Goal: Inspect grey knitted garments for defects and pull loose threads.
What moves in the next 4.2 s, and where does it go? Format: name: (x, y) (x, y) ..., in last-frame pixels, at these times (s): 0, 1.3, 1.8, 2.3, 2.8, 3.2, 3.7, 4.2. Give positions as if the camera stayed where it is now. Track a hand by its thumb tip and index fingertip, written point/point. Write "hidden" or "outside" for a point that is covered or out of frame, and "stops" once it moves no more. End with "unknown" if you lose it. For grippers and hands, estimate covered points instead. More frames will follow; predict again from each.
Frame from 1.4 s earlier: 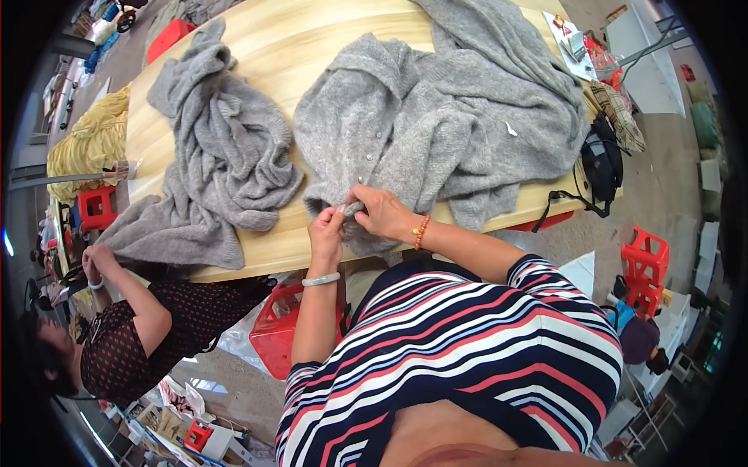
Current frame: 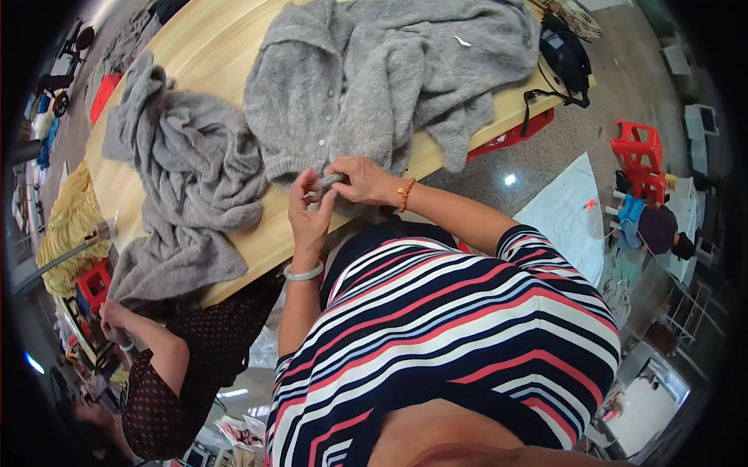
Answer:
grey knitted cardigan with buttons: (331, 99) (324, 113) (326, 110) (328, 113) (333, 96) (327, 86) stops
left hand: (323, 188)/(306, 174) (320, 191)/(322, 188) (329, 189)/(329, 187) (314, 170)/(312, 179) (317, 171)/(313, 176) (320, 160)/(313, 173) (311, 167)/(312, 176) (314, 173)/(318, 172)
right hand: (336, 186)/(335, 176) (333, 185)/(329, 187) (344, 193)/(346, 182) (346, 183)/(342, 177) (332, 176)/(327, 171) (333, 177)/(327, 169) (324, 172)/(319, 164) (330, 179)/(323, 171)

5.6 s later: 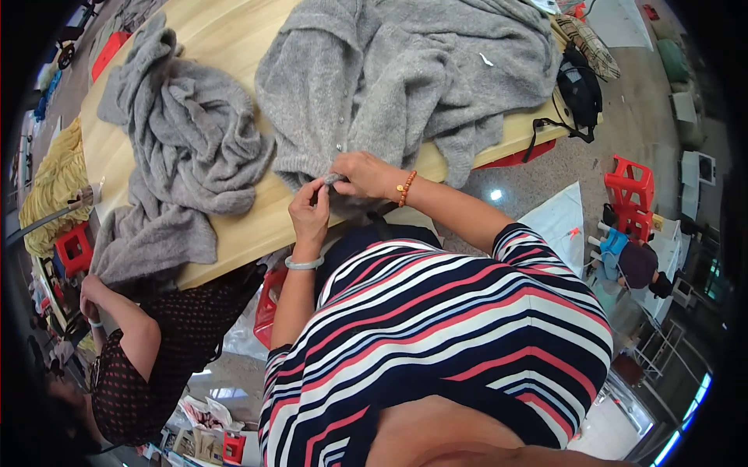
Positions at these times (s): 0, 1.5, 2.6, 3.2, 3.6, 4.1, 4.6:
grey knitted cardigan with buttons: (342, 99) (341, 111) (342, 111) (344, 101) (314, 107) (157, 167) (242, 152)
left hand: (323, 188)/(323, 180) (325, 185)/(326, 184) (327, 186)/(327, 183) (295, 190)/(299, 184) (180, 168)/(184, 154) unknown
right hand: (339, 186)/(336, 174) (343, 185)/(340, 184) (348, 185)/(344, 181) (311, 199)/(305, 195) (328, 154)/(319, 142) (307, 120)/outside (331, 300)/(315, 272)

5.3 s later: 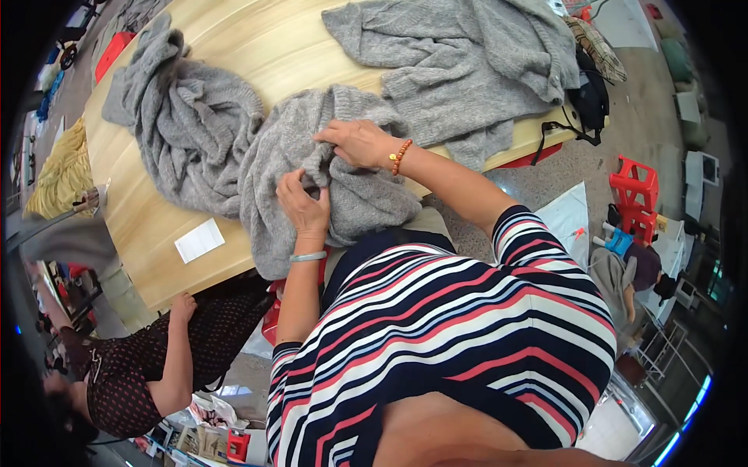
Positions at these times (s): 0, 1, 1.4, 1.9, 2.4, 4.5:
grey knitted cardigan with buttons: (321, 175) (329, 172) (325, 172) (316, 171) (324, 172) (302, 194)
left hand: (320, 181)/(302, 168) (338, 160)/(337, 143) (335, 163)/(330, 153) (299, 161)/(292, 150) (324, 163)/(319, 152) (347, 199)/(338, 190)
right hand: (337, 150)/(321, 141) (362, 135)/(343, 126) (367, 155)/(355, 147) (352, 153)/(342, 148) (349, 149)/(346, 144) (352, 174)/(350, 176)

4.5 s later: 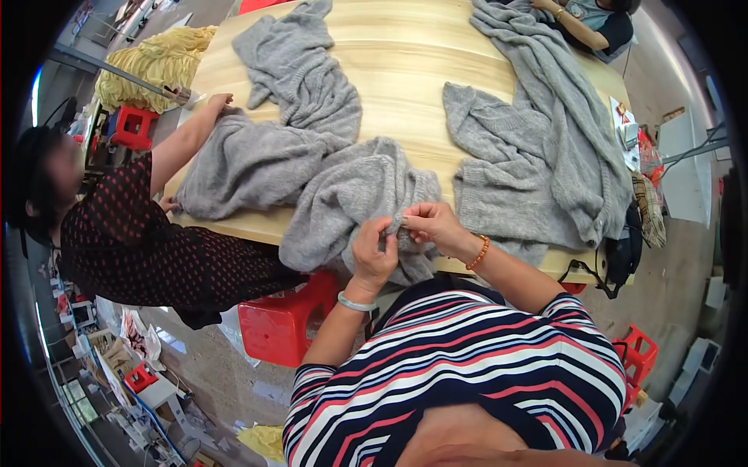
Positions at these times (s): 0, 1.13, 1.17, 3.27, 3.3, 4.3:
grey knitted cardigan with buttons: (360, 208) (376, 201) (376, 202) (388, 190) stops
left hand: (391, 232)/(390, 221) (388, 234)/(389, 222) (387, 233)/(388, 221) (403, 211)/(411, 201) (403, 210)/(410, 200) (399, 207)/(402, 198)
right hand: (406, 216)/(403, 217) (407, 229)/(406, 225) (407, 227)/(406, 223) (423, 196)/(413, 188) (422, 197)/(413, 190) (416, 205)/(405, 189)

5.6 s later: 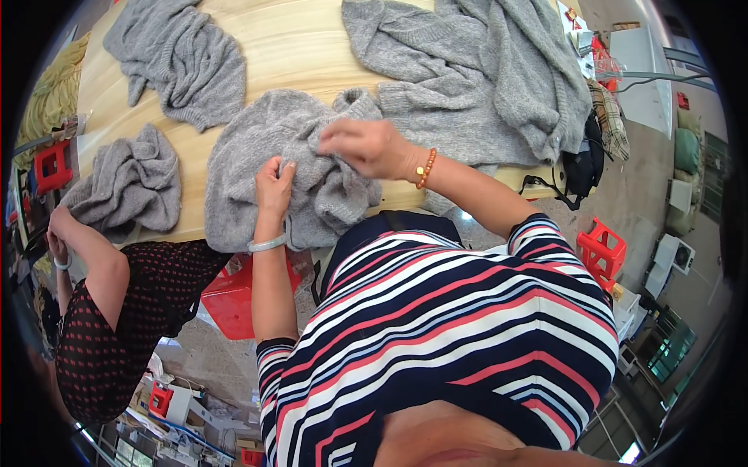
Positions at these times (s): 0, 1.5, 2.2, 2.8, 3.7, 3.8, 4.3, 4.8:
left hand: (294, 162)/(295, 163) (332, 158)/(340, 148) (313, 154)/(311, 149) (307, 144)/(309, 141) (305, 148)/(308, 138) (303, 149)/(306, 139) stops
right hand: (344, 144)/(329, 135) (341, 155)/(327, 145) (336, 153)/(326, 145) (340, 145)/(333, 139) (340, 154)/(330, 147) (338, 151)/(326, 140) (327, 150)/(330, 150) (324, 149)/(329, 147)

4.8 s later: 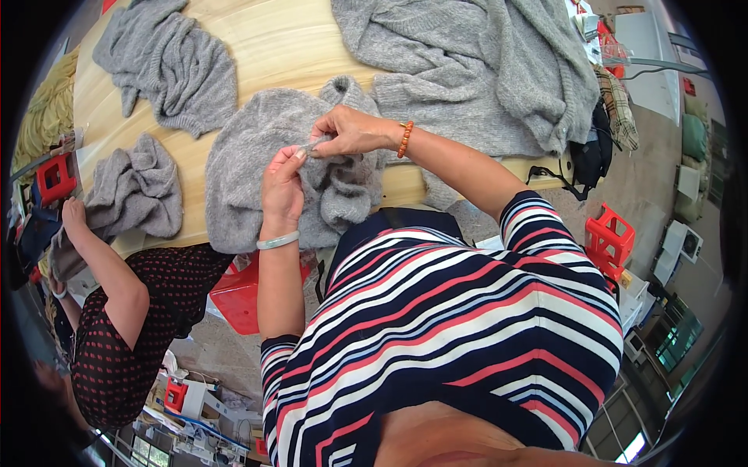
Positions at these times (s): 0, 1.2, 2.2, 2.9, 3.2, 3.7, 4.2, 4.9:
left hand: (300, 155)/(300, 147) (305, 159)/(305, 151) (306, 161)/(304, 153) (285, 152)/(282, 145) (280, 150)/(275, 145) (286, 152)/(282, 148) (289, 150)/(285, 146) (283, 148)/(282, 138)
right hand: (317, 152)/(322, 149) (311, 147)/(318, 150) (314, 153)/(318, 152) (328, 134)/(325, 127) (344, 152)/(336, 141) (323, 153)/(313, 148) (316, 145)/(318, 141) (308, 149)/(300, 145)

